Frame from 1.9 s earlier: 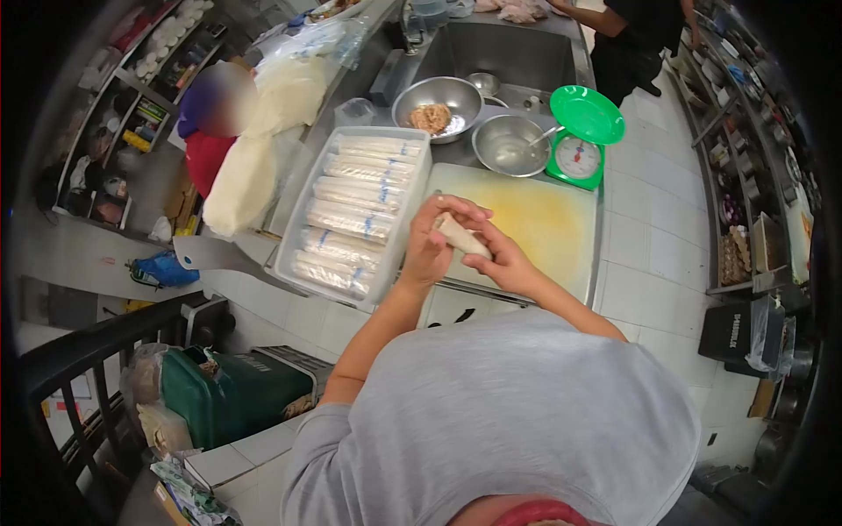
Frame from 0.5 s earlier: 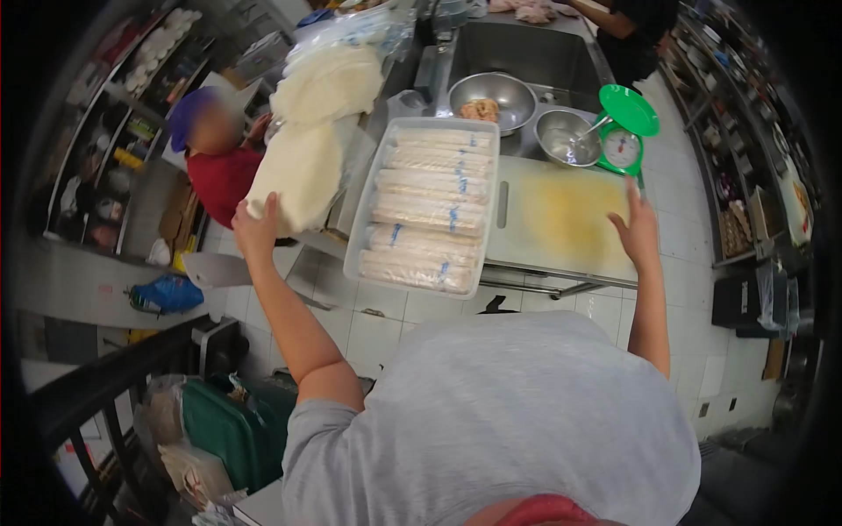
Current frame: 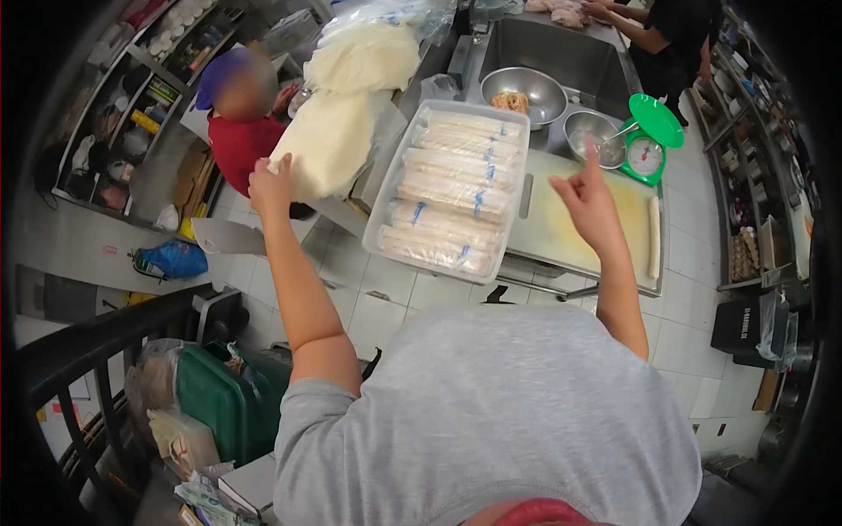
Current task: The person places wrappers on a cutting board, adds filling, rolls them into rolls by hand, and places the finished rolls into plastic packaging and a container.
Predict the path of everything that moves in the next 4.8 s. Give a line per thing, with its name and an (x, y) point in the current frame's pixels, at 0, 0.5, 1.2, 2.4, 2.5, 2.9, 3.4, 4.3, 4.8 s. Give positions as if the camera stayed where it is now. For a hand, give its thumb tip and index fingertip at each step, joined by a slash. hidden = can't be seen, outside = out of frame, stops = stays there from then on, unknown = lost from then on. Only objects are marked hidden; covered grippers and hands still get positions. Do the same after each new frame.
thin round wrapper: (325, 142) (312, 146) (322, 143) (328, 68) (348, 47) (576, 59) (642, 158) (584, 222) (602, 225)
left hand: (291, 156)/(268, 162) (266, 142)/(262, 148) (285, 161)/(277, 164) (320, 121)/(287, 113) (325, 129)/(287, 120) (374, 101)/(333, 80) (618, 139)/(619, 133) (549, 213)/(541, 209) (639, 168)/(641, 156)
right hand: (556, 182)/(589, 144) (298, 188)/(295, 141) (303, 187)/(294, 170) (300, 28)/(304, 25) outside (546, 3)/(558, 7) (664, 144)/(660, 133) (601, 196)/(605, 193) (606, 273)/(601, 282)

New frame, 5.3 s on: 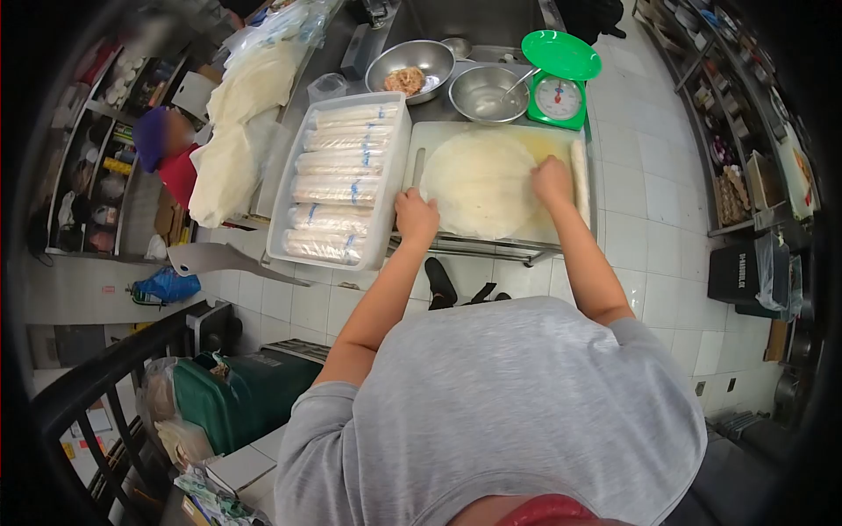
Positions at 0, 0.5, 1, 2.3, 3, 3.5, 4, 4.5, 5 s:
right hand: (533, 168)/(547, 167) (533, 166)/(543, 160) (485, 113)/(500, 103) (435, 226)/(423, 193) (518, 199)/(537, 175) (502, 171)/(523, 151) (484, 123)/(493, 109) (407, 87)/(396, 67) (412, 91)/(411, 86)

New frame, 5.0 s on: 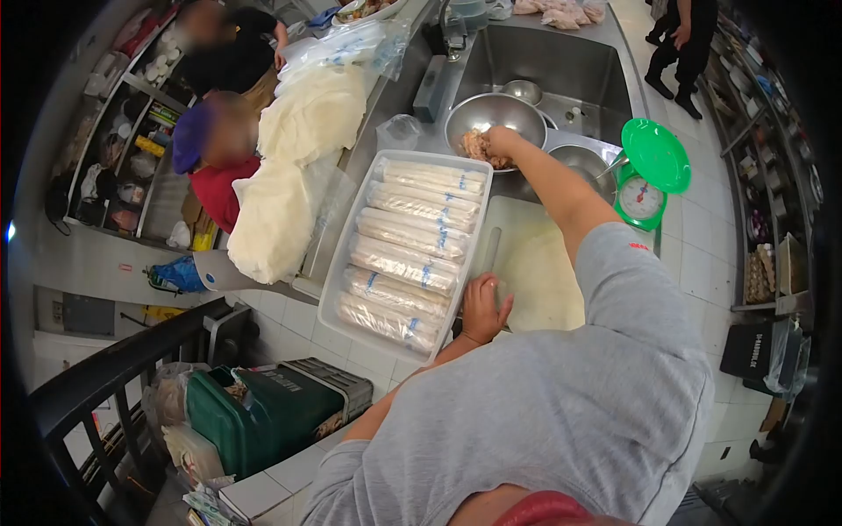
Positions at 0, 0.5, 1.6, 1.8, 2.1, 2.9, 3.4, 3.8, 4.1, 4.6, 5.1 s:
portion of minced meat filling: (482, 147) (618, 115) (659, 158) (659, 158) (656, 159) (668, 165) stops
right hand: (490, 151)/(488, 144) (602, 101)/(607, 103) (666, 134)/(678, 140) (655, 147)/(669, 144) (653, 151)/(659, 142) (665, 124)/(669, 133) (656, 137)/(662, 136) (669, 109)/(676, 125) (613, 55)/(612, 45) (610, 103)/(621, 97) (670, 120)/(681, 135)

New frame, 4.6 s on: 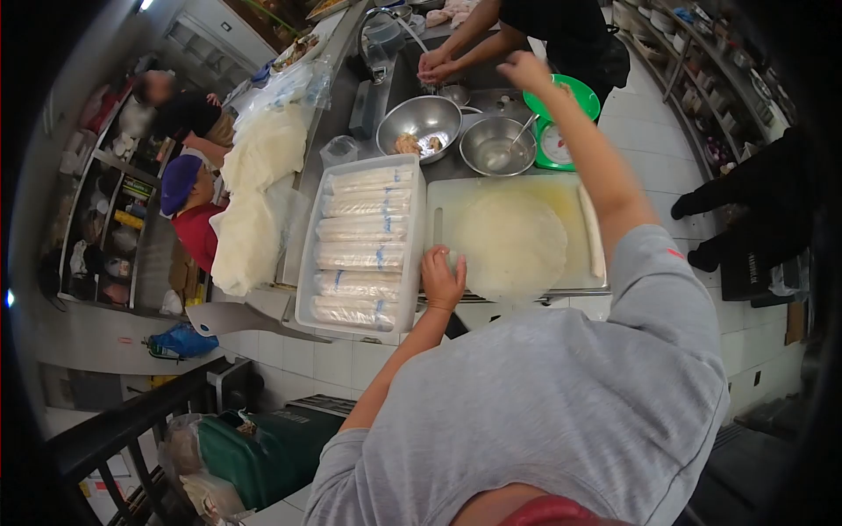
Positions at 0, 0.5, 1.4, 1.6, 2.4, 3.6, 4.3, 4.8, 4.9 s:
portion of minced meat filling: (563, 92) (563, 92) (521, 178) (508, 245) (501, 244) (474, 245) stops
left hand: (460, 258)/(447, 251) (462, 256)/(449, 251) (462, 259)/(448, 251) (470, 258)/(453, 245) (497, 252)/(494, 235) (482, 257)/(473, 229) (469, 246)/(468, 237) (470, 253)/(468, 237) (472, 253)/(470, 239)
right hand: (498, 68)/(509, 61) (559, 63)/(580, 74) (523, 184)/(520, 167) (529, 223)/(522, 194) (506, 244)/(506, 236) (478, 248)/(474, 237) (484, 243)/(482, 235) (478, 251)/(468, 235) (484, 248)/(473, 229)

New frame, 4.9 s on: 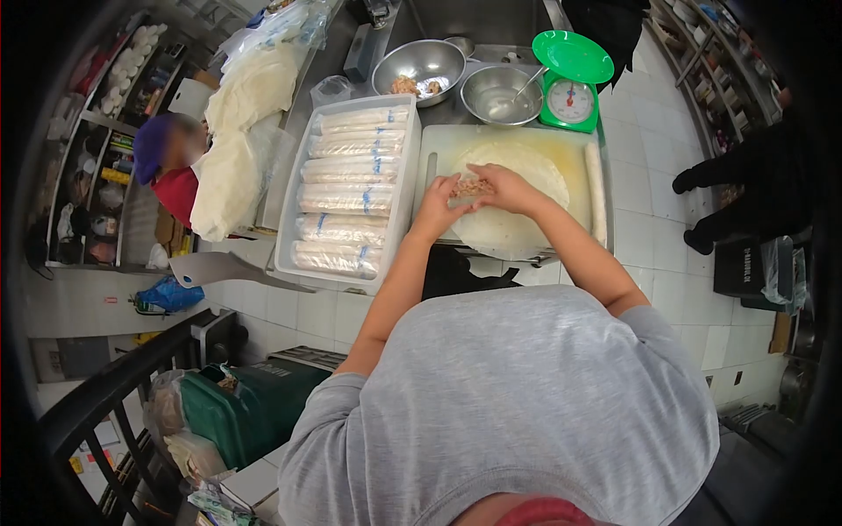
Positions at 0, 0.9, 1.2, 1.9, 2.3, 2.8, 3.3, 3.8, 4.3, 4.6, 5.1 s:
portion of minced meat filling: (471, 187) (498, 193) (508, 190) (524, 192) (529, 196) (528, 198) (528, 196) (516, 196) (498, 195) (491, 193) (488, 193)
left hand: (467, 202)/(465, 186) (497, 204)/(494, 190) (507, 199)/(503, 188) (522, 200)/(520, 185) (531, 203)/(529, 192) (542, 203)/(539, 192) (550, 205)/(547, 193) (548, 210)/(544, 172) (467, 204)/(454, 185) (465, 201)/(457, 186) (462, 197)/(454, 189)
right hand: (479, 197)/(469, 176) (512, 205)/(510, 190) (516, 202)/(513, 188) (537, 204)/(532, 190) (543, 204)/(541, 192) (548, 205)/(546, 193) (559, 202)/(555, 194) (564, 197)/(563, 190) (532, 204)/(533, 194) (519, 199)/(522, 194) (492, 201)/(495, 194)

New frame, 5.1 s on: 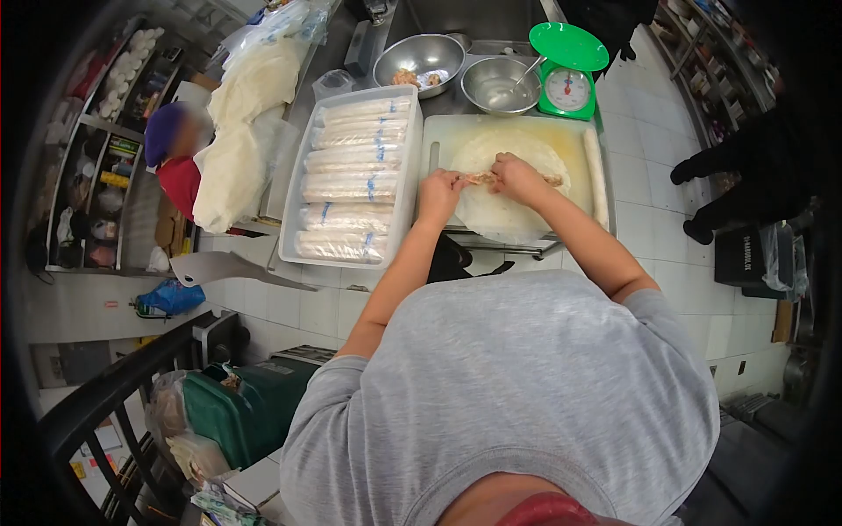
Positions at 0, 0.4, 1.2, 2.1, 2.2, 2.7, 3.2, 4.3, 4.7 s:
thin round wrapper: (510, 185) (510, 185) (510, 185) (510, 185) (510, 185) (510, 181) (505, 180) (514, 147) (507, 161)
portion of minced meat filling: (491, 179) (510, 178) (505, 177) (522, 179) (524, 179) (515, 181) (508, 180) hidden hidden
left hand: (466, 183)/(457, 176) (457, 182)/(461, 175) (474, 188)/(464, 165) (525, 193)/(518, 162) (518, 215)/(515, 177) (499, 229)/(503, 222) (496, 231)/(502, 226) (506, 119)/(500, 116) (510, 188)/(508, 168)
right hand: (495, 186)/(498, 179) (475, 184)/(480, 178) (544, 188)/(539, 164) (545, 179)/(547, 150) (562, 189)/(565, 154) (550, 223)/(545, 212) (556, 191)/(555, 182) (519, 179)/(521, 161) (522, 184)/(525, 176)

